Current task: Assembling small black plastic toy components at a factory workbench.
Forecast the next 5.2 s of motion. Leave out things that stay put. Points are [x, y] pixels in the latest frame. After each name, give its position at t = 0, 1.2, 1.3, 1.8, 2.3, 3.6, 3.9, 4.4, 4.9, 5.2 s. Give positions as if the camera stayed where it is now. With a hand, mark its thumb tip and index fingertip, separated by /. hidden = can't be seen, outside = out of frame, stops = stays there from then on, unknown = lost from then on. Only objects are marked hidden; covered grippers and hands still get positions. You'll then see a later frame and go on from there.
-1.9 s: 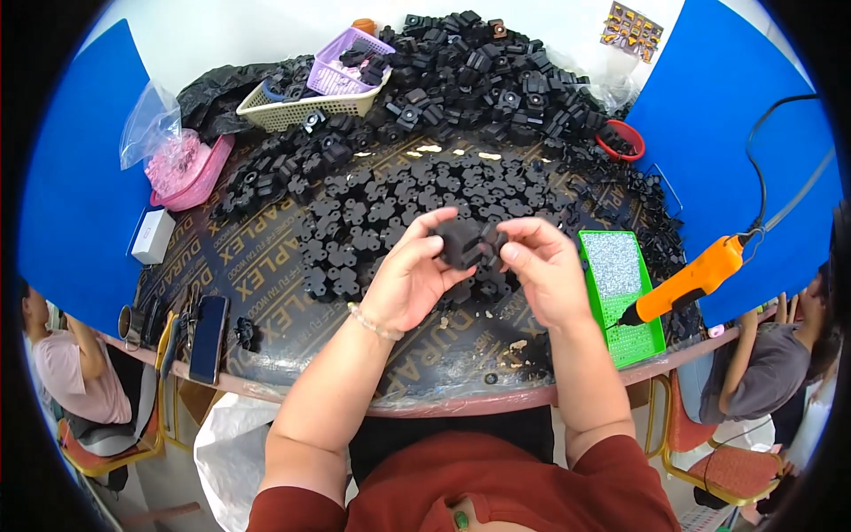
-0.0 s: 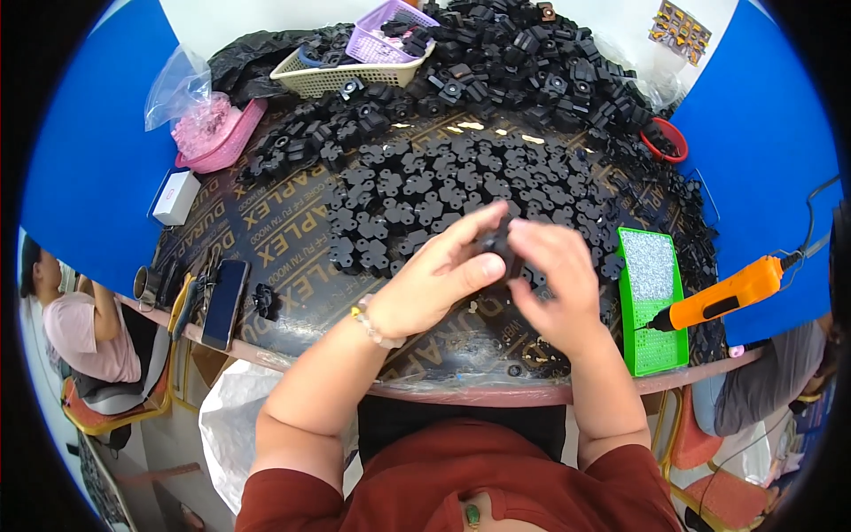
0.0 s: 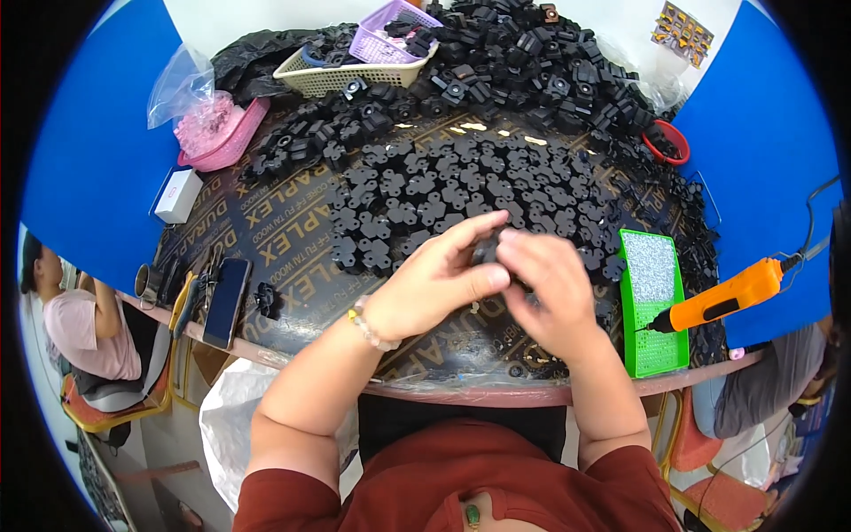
black plastic housing: hidden hidden hidden hidden [335, 92] [495, 250] [505, 252] [519, 255] [308, 176] [311, 226]
left hand: [498, 288]/[501, 216] [333, 278]/[326, 203] [330, 268]/[327, 196] [328, 167]/[341, 150] [316, 109]/[341, 95] [505, 259]/[498, 224] [508, 255]/[496, 231] [524, 270]/[508, 233] [327, 199]/[318, 159] [311, 235]/[321, 206]
right hand: [513, 285]/[507, 245] [512, 277]/[511, 238] [514, 277]/[512, 237] [596, 266]/[596, 235] [586, 320]/[595, 299] [553, 268]/[552, 247] [537, 274]/[535, 254] [534, 278]/[541, 247] [587, 290]/[597, 257] [601, 291]/[605, 266]

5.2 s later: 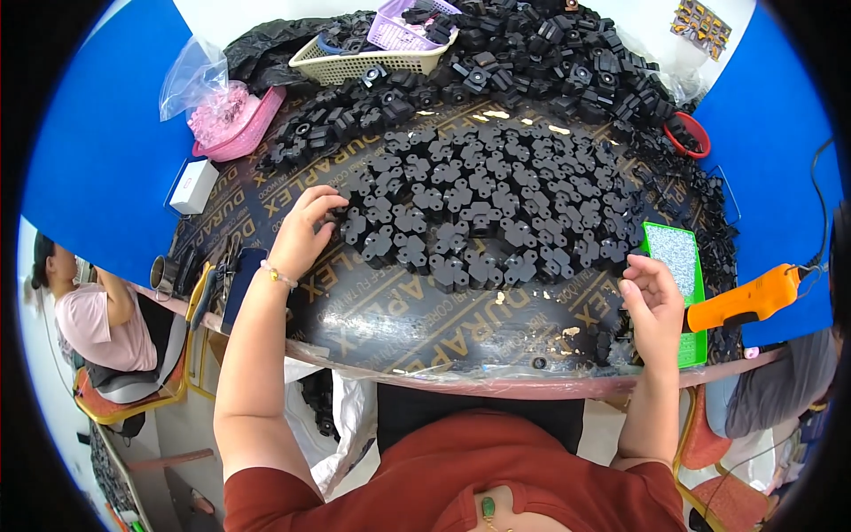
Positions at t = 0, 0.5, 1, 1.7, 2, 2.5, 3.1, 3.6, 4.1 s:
black plastic housing: hidden hidden [393, 111] [554, 267] [556, 264] [455, 187] [322, 231] hidden hidden
left hand: [330, 226]/[340, 196] [332, 141]/[321, 125] [378, 108]/[385, 89] [544, 273]/[551, 231] [550, 280]/[553, 234] [461, 214]/[455, 165] [325, 249]/[321, 207] [310, 165]/[301, 141] [293, 177]/[294, 146]
right hand: [623, 286]/[628, 261] [630, 284]/[634, 265] [599, 345]/[605, 325] [612, 272]/[605, 255] [591, 273]/[585, 254] [586, 291]/[600, 258] [641, 287]/[646, 263] [651, 286]/[655, 267] [638, 302]/[642, 289]

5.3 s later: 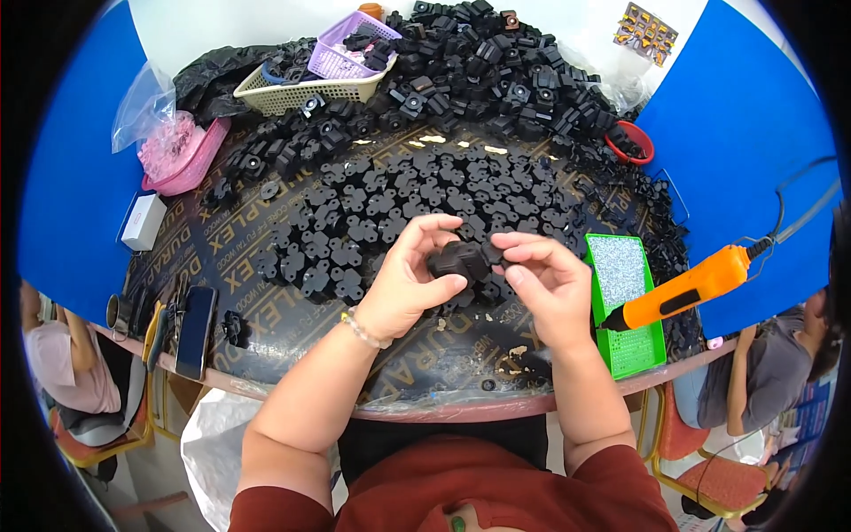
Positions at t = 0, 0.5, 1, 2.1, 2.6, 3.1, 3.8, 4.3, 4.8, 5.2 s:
black plastic housing: [459, 261] [465, 255] [469, 254] [248, 200] hidden hidden hidden hidden hidden hidden
black plastic housing: hidden hidden hidden hidden hidden [288, 131] [401, 204] stops
left hand: [464, 282]/[459, 230] [460, 273]/[462, 227] [460, 275]/[461, 226] [249, 191]/[247, 184] [261, 167]/[258, 158] [284, 125]/[283, 121] [389, 197]/[395, 193] [395, 206]/[398, 194] stops
right hand: [508, 271]/[507, 255] [527, 264]/[528, 246] [492, 284]/[496, 268] [467, 315]/[469, 264] [481, 295]/[480, 261] [575, 228]/[576, 213] [577, 209]/[596, 171] [575, 185]/[572, 162] [576, 168]/[576, 160] [547, 178]/[578, 156]

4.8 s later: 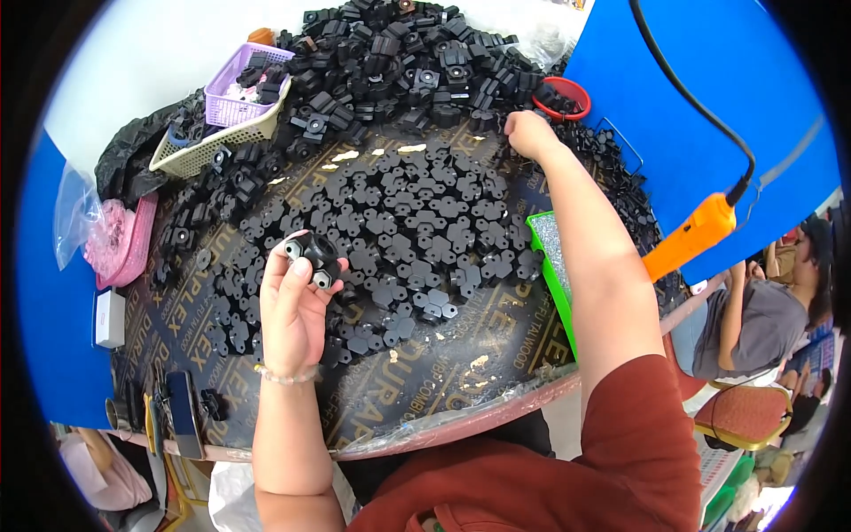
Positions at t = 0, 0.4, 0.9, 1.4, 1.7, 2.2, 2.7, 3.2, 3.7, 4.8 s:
black plastic housing: [314, 259] [313, 260] [311, 262] [306, 260] [300, 251] [301, 248] [302, 246] [298, 253] [299, 257] [311, 242]
handful of black plastic covers: hidden hidden hidden [516, 145] [536, 126] [493, 341] [503, 349] [503, 349] [503, 349] hidden
handful of black plastic covers: hidden hidden hidden hidden hidden hidden hidden hidden [520, 137] [457, 343]
right hand: [508, 140]/[506, 131] [478, 159]/[507, 126] [490, 153]/[500, 139] [516, 158]/[518, 148] [526, 137]/[529, 129] [486, 353]/[482, 331] [520, 202]/[535, 191] [485, 138]/[530, 132] [513, 152]/[516, 144] [472, 362]/[453, 348]

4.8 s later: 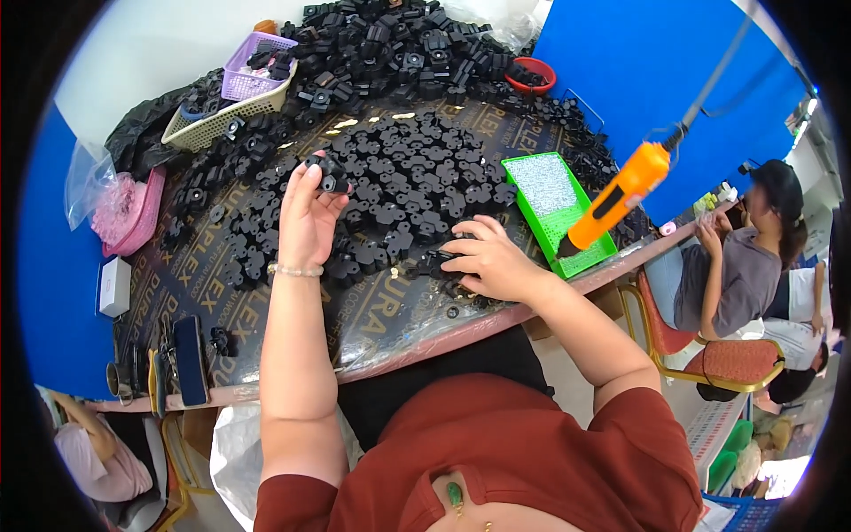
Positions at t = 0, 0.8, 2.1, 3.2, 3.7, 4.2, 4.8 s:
black plastic housing: [327, 173] [394, 192] [406, 208] [223, 260] hidden hidden hidden
large white printed sack: hidden hidden hidden hidden hidden [45, 223] [139, 50]
left hand: [312, 169]/[321, 156] [384, 192]/[390, 170] [396, 217]/[393, 193] [221, 279]/[225, 247] [184, 222]/[159, 214] [181, 174]/[156, 176] [170, 11]/outside
right hand: [464, 282]/[447, 267] [428, 207]/[436, 182] [428, 229]/[422, 201] [494, 200]/[487, 186] [542, 182]/[536, 171] [569, 140]/[566, 127] [403, 73]/[407, 56]

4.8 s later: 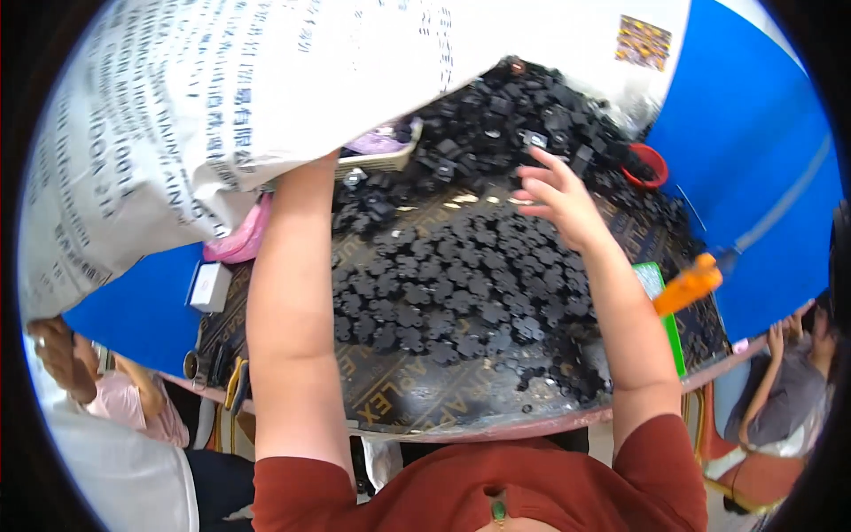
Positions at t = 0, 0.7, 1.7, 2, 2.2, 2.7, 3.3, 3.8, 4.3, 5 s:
large white printed sack: [253, 100] [570, 85] [762, 166] [750, 156] [729, 140] [666, 109] [577, 42] [486, 56] [150, 182] hidden
left hand: [284, 69]/[311, 44] [581, 129]/[599, 125] [568, 119]/[576, 114] [603, 118]/[602, 112] [613, 119]/[583, 95] [612, 92]/[608, 80] [586, 101]/[581, 97] [549, 107]/[510, 79] [392, 103]/[326, 80] [392, 354]/[380, 326]
right hand: [526, 180]/[530, 152] [600, 262]/[658, 183] [614, 211]/[636, 183] [659, 194]/[700, 181] [673, 180]/[706, 158] [684, 155]/[706, 127] [600, 199]/[637, 140] [597, 260]/[625, 205] [601, 261]/[623, 214] [572, 341]/[572, 326]

